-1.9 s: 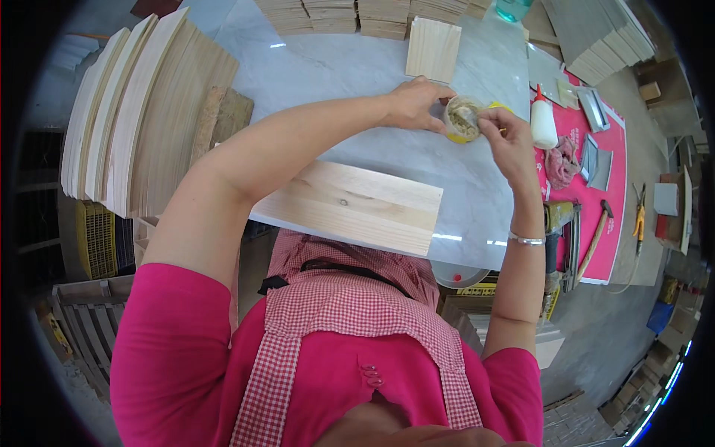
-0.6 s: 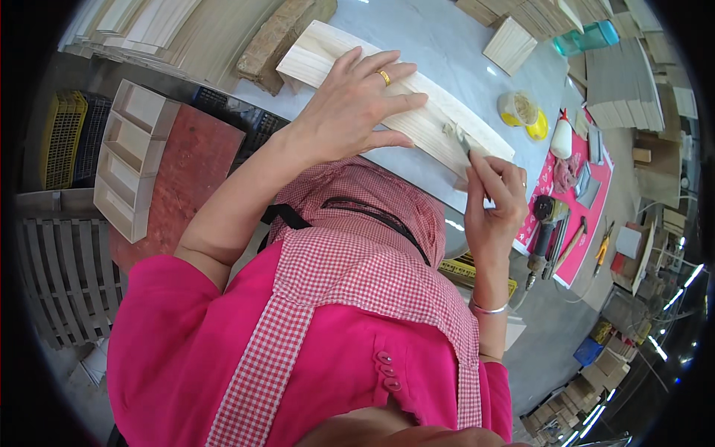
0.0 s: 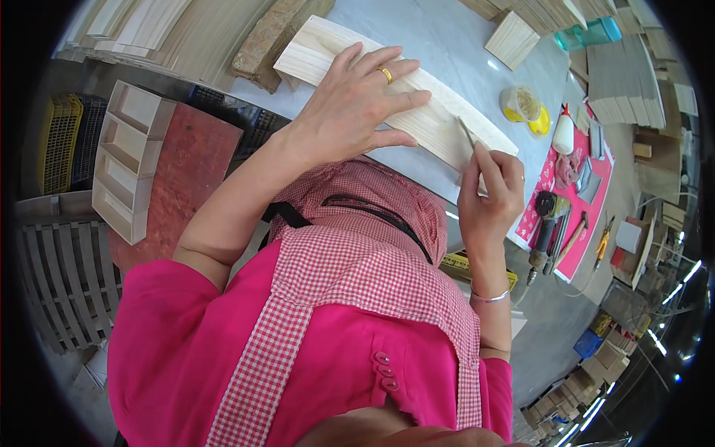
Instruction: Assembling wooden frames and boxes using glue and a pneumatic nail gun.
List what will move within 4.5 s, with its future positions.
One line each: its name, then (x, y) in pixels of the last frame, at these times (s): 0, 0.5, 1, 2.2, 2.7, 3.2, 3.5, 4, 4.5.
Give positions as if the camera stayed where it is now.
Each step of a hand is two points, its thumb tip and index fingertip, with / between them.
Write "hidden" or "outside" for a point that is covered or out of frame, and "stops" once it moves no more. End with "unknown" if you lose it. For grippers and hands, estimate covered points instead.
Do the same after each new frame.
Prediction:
U-shaped wooden frame: (403, 99) (402, 99) (401, 99) (372, 119) (374, 116) (381, 116) (380, 116) (369, 128) (374, 128)
yellow putty tub: (518, 105) (518, 105) (518, 105) (518, 105) (518, 105) (511, 101) (511, 96) (544, 74) (557, 69)
yellow tub lid: (540, 122) (540, 122) (540, 122) (530, 117) (539, 91) (514, 96) (512, 92) (545, 71) (561, 65)
small metal putty knife: (467, 134) (459, 135) (437, 148) (525, 113) (525, 113) hidden hidden hidden hidden
right hand: (472, 168)/(476, 146) (466, 170)/(468, 148) (460, 178)/(457, 156) (535, 117)/(543, 113) (535, 99)/(545, 89) (501, 99)/(520, 81) (496, 106)/(513, 79) (533, 74)/(552, 58) (546, 64)/(570, 48)

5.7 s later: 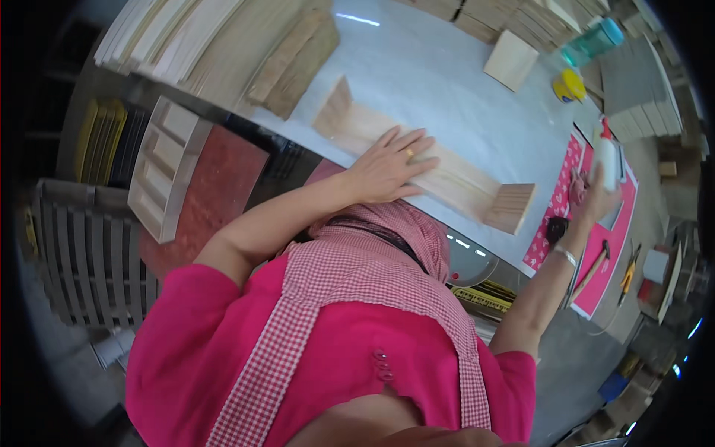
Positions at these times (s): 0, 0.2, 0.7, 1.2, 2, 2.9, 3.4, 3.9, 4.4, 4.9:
U-shaped wooden frame: (422, 170) (435, 158) (447, 174) (441, 168) (440, 163) (415, 151) (412, 148) (413, 148) (413, 146) (408, 152)
white glue bottle with red nozzle: (606, 160) (609, 170) (412, 137) (421, 124) (462, 130) (563, 252) (576, 222) (561, 258) (571, 230) (586, 176)
left hand: (417, 190)/(435, 162) (434, 184)/(451, 158) (440, 179)/(447, 144) (443, 184)/(447, 147) (439, 189)/(451, 152) (404, 166)/(422, 131) (401, 167)/(419, 132) (402, 165)/(419, 131) (402, 166)/(421, 131) (398, 173)/(415, 135)
right hand: (601, 165)/(605, 173) (611, 181)/(612, 178) (415, 148)/(458, 114) (425, 127)/(460, 104) (475, 128)/(500, 115) (581, 253)/(589, 239) (589, 221)/(598, 214) (579, 257)/(590, 241) (589, 233)/(594, 223) (592, 181)/(601, 191)

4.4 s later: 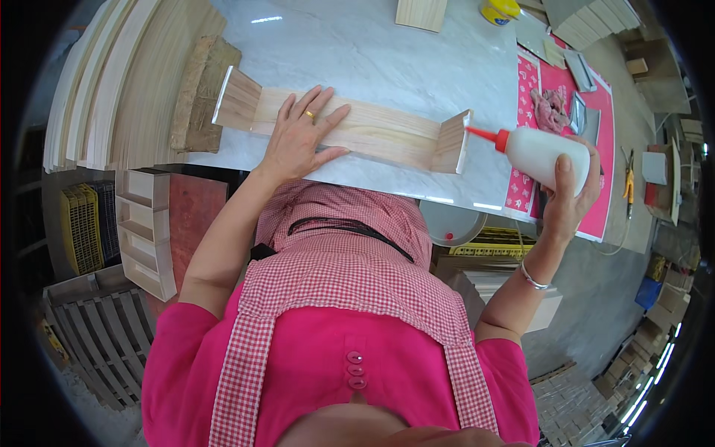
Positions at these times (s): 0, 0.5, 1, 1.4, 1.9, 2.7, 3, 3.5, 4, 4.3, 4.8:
white glue bottle with red nozzle: (542, 156) (547, 92) (529, 72) stops
left hand: (341, 149)/(346, 107) (339, 157)/(342, 114) (343, 153)/(345, 110) (344, 153)/(347, 110) (342, 152)/(346, 109) (340, 153)/(345, 111) (339, 153)/(344, 111) (340, 152)/(344, 109) (333, 154)/(337, 112) (325, 147)/(332, 107) (323, 137)/(331, 99)
right hand: (563, 155)/(567, 141) (554, 96)/(569, 103) (492, 68)/(479, 88) (479, 102)/(477, 128) (523, 175)/(477, 118) (488, 176)/(477, 119) (460, 227)/(458, 169) (469, 197)/(473, 142) (535, 110)/(541, 107) (539, 105)/(552, 104) (531, 288)/(536, 316)

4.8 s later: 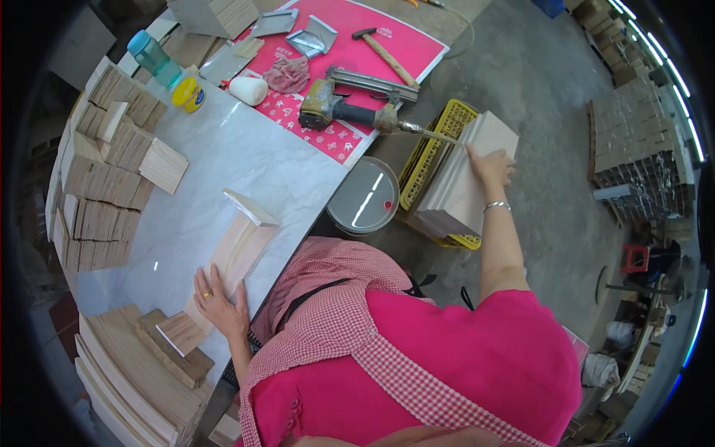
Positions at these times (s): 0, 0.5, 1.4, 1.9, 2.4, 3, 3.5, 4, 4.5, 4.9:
U-shaped wooden frame: (227, 268) (230, 264) (217, 281) stops
thin plywood panel: (478, 170) (499, 161) (486, 163) (474, 165) stops
long wooden board: hidden hidden hidden hidden hidden (135, 246) (145, 216) (154, 180) (167, 244) (170, 241)
left hand: (237, 286)/(211, 268) (243, 282)/(216, 264) (116, 408)/(110, 422) (142, 442)/outside unknown
right hand: (467, 145)/(503, 148) (482, 144)/(513, 149) (374, 43)/(383, 50) (345, 92)/(359, 98) (293, 93)/(303, 93) (211, 102)/(207, 118) (202, 135)/(196, 111) (212, 117)/(206, 92) (231, 147)/(210, 125) (234, 145)/(221, 119)

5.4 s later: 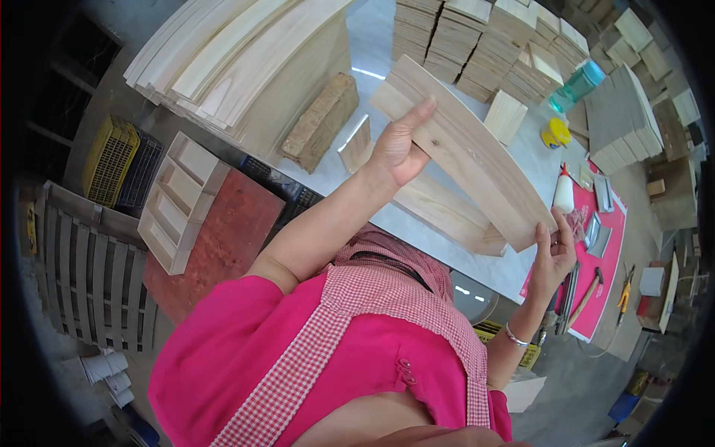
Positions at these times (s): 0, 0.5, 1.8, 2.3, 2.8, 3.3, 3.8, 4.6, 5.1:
long wooden board: (471, 153) (463, 146) (480, 157) (486, 160) (502, 154) (500, 158) (497, 159) (473, 165) (459, 147)
left hand: (430, 102)/(435, 93) (422, 93)/(428, 80) (387, 145)/(433, 77) (392, 139)/(432, 84) (405, 137)/(411, 80) (401, 115)/(407, 115) (402, 118)/(408, 116) (364, 111)/(372, 106) (502, 243)/(546, 199)
right hand: (541, 225)/(555, 209) (530, 238)/(536, 220) (554, 248)/(562, 233) (560, 248)/(579, 229) (569, 250)/(585, 237) (567, 252)/(582, 238) (562, 246)/(577, 232) (539, 235)/(550, 218) (539, 230)/(543, 212)

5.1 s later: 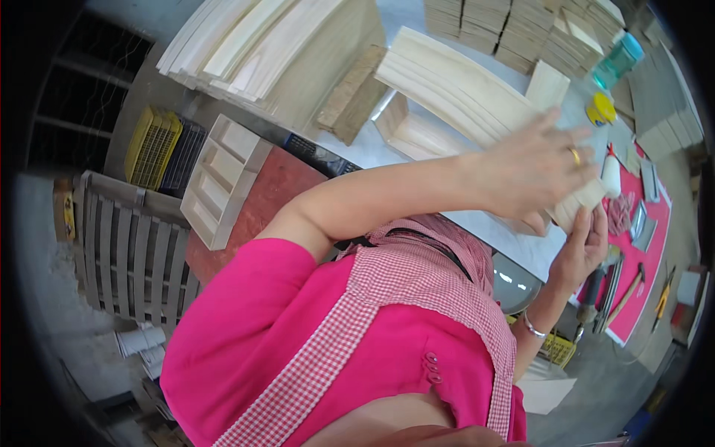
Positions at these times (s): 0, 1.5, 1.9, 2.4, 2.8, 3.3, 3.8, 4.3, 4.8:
U-shaped wooden frame: (430, 142) (531, 222) (530, 221) (534, 211) (537, 211) (493, 207) (491, 203) (534, 214) hidden
long wooden board: (497, 115) (474, 153) (479, 151) (483, 152) (490, 156) (495, 157) (494, 153) (493, 154) (499, 157)
left hand: (543, 220)/(589, 170) (517, 222)/(552, 177) stops
right hand: (584, 209)/(588, 190) (513, 232)/(546, 184) (513, 234)/(546, 185) (523, 223)/(541, 184) (520, 225)/(543, 204) (518, 221)/(537, 218) (517, 220)/(537, 217) (515, 213)/(555, 193) (490, 234)/(527, 214)

